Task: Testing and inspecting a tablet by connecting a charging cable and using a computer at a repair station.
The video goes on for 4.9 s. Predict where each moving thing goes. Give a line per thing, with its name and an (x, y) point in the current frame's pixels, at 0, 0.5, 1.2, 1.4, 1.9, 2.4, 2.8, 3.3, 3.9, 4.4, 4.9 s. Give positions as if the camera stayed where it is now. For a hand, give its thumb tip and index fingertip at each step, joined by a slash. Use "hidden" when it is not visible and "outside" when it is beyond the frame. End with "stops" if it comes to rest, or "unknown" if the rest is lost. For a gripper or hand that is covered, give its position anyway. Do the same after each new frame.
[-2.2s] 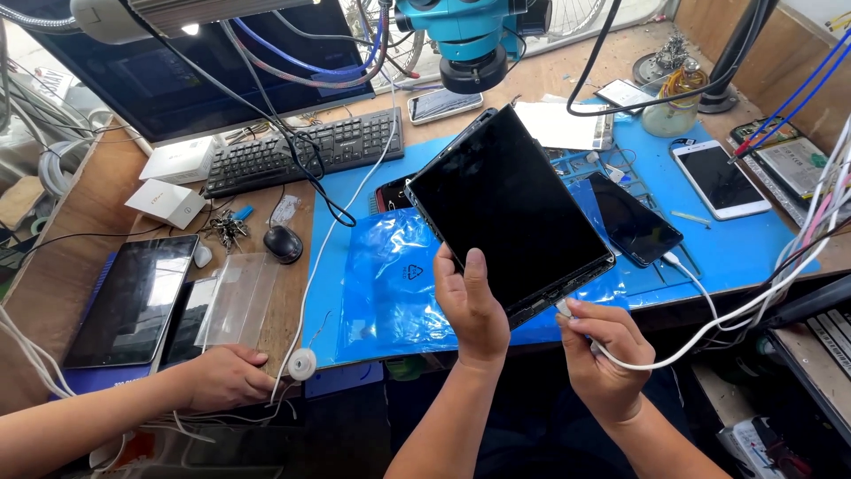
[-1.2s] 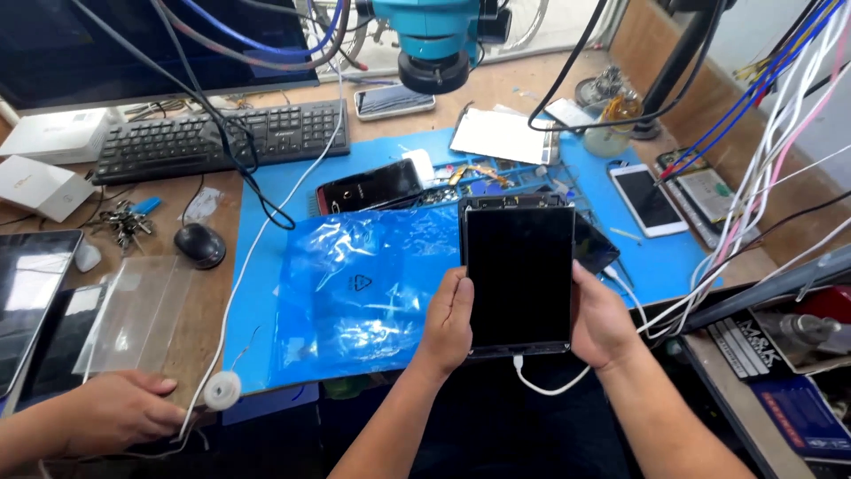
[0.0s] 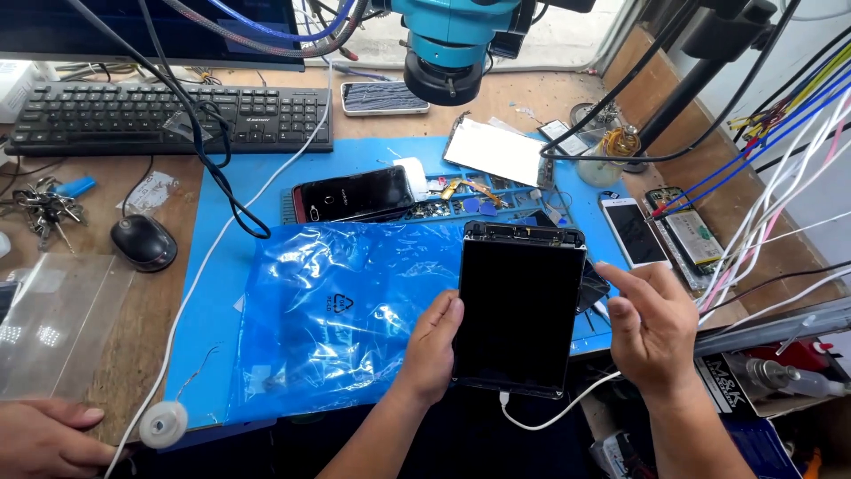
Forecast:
black-screen tablet: (519, 313) (516, 312) (501, 287) (499, 285) (509, 292) (520, 311) stops
left hand: (460, 300)/(480, 307) (460, 299)/(484, 302) (448, 296)/(448, 287) (448, 289)/(464, 288) (455, 286)/(466, 277) (463, 294)/(467, 279) (467, 293)/(484, 280) (469, 292)/(489, 281) (470, 291)/(479, 312) (456, 291)/(477, 307) (458, 293)/(472, 326)
right hand: (618, 303)/(604, 266) (586, 299)/(578, 260) (609, 263)/(587, 265) (598, 266)/(583, 250) (590, 273)/(569, 262) (599, 272)/(591, 256) (583, 254)/(580, 246) (587, 250)/(583, 246) (586, 249)/(582, 247) (585, 252)/(577, 246) (587, 255)/(574, 247)

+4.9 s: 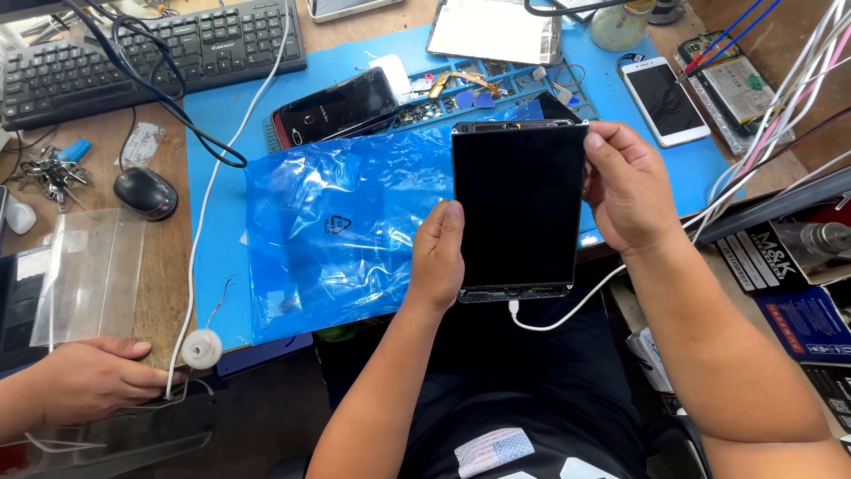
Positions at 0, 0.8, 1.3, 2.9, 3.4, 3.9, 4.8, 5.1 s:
black-screen tablet: (519, 210) (518, 214) (513, 288) hidden hidden (554, 317) (576, 322) (567, 360)
long thin white charging cable: (199, 224) (199, 224) (199, 224) (199, 224) (231, 251) (235, 389) (470, 184) (413, 267)
left hand: (449, 205)/(469, 238) (445, 209)/(463, 240) (459, 316)/(473, 325) (310, 394)/(317, 391) (202, 397)/(189, 380) (150, 448)/(133, 437) (449, 219)/(458, 205) (479, 344)/(495, 331)
right hand: (591, 139)/(576, 132) (605, 179)/(580, 165) (570, 235)/(532, 242) unknown

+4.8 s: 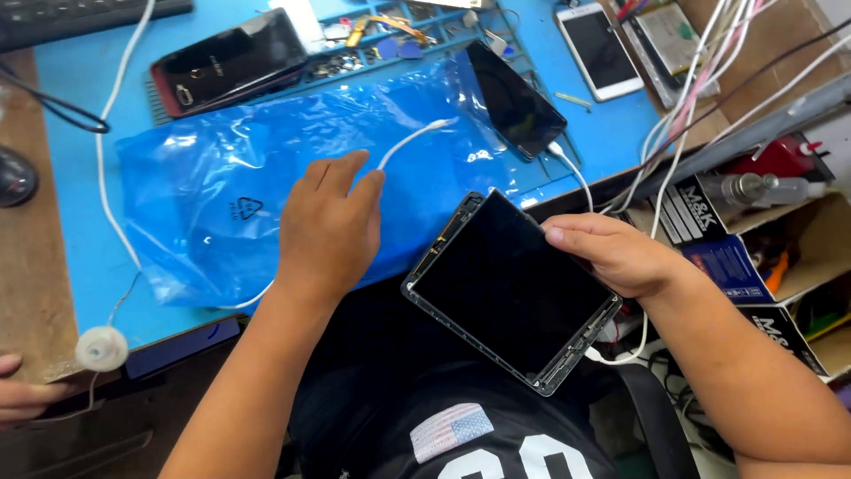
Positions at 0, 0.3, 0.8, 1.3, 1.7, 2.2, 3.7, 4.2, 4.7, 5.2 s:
black-screen tablet: (512, 290) (500, 332) (474, 359) (458, 357) (440, 362) (442, 358) (242, 416) (237, 434) (248, 427) (256, 435)
thick white charging cable: (644, 333) (644, 333) (644, 333) (598, 269) (580, 281) (572, 281) hidden hidden (520, 297) (520, 297)
long thin white charging cable: (392, 150) (336, 246) (336, 246) (336, 246) (336, 246) (336, 246) hidden (245, 367) (270, 355) (329, 330)
left hand: (370, 190)/(377, 175) (407, 326)/(424, 309) (386, 353)/(385, 391) (368, 358)/(400, 372) (359, 380)/(371, 414) (363, 382)/(360, 425) outside/(177, 438) outside/(186, 429) outside/(189, 423) outside/(189, 472)
right hand: (551, 234)/(535, 253) (514, 273)/(506, 303) (478, 282)/(454, 293) (560, 357)/(550, 335) (537, 352)/(530, 335) (534, 338)/(526, 325) unknown

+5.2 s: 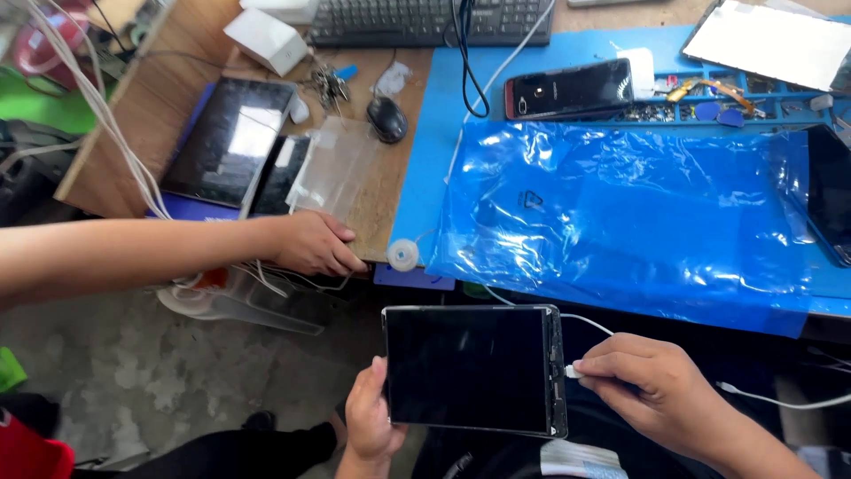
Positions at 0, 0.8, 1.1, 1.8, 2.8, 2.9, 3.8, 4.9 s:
black-screen tablet: (472, 369) (505, 374) (498, 373) (509, 377) (508, 376) (510, 378) (509, 386) (517, 377)
long thin white charging cable: (585, 319) (511, 309) (518, 309) (516, 309) (531, 311) (532, 312) (505, 303) (524, 306)
left hand: (379, 358)/(421, 365) (436, 368)/(423, 401) (435, 370)/(421, 401) (434, 374)/(444, 394) (438, 375)/(429, 403) (438, 375)/(429, 403) (438, 372)/(440, 398) (434, 359)/(457, 361)
right hand: (582, 381)/(575, 374) (612, 385)/(605, 372) (608, 384)/(603, 369) (607, 388)/(602, 385) (605, 386)/(599, 370) (604, 386)/(598, 370) (542, 312)/(526, 303) (605, 404)/(595, 383)

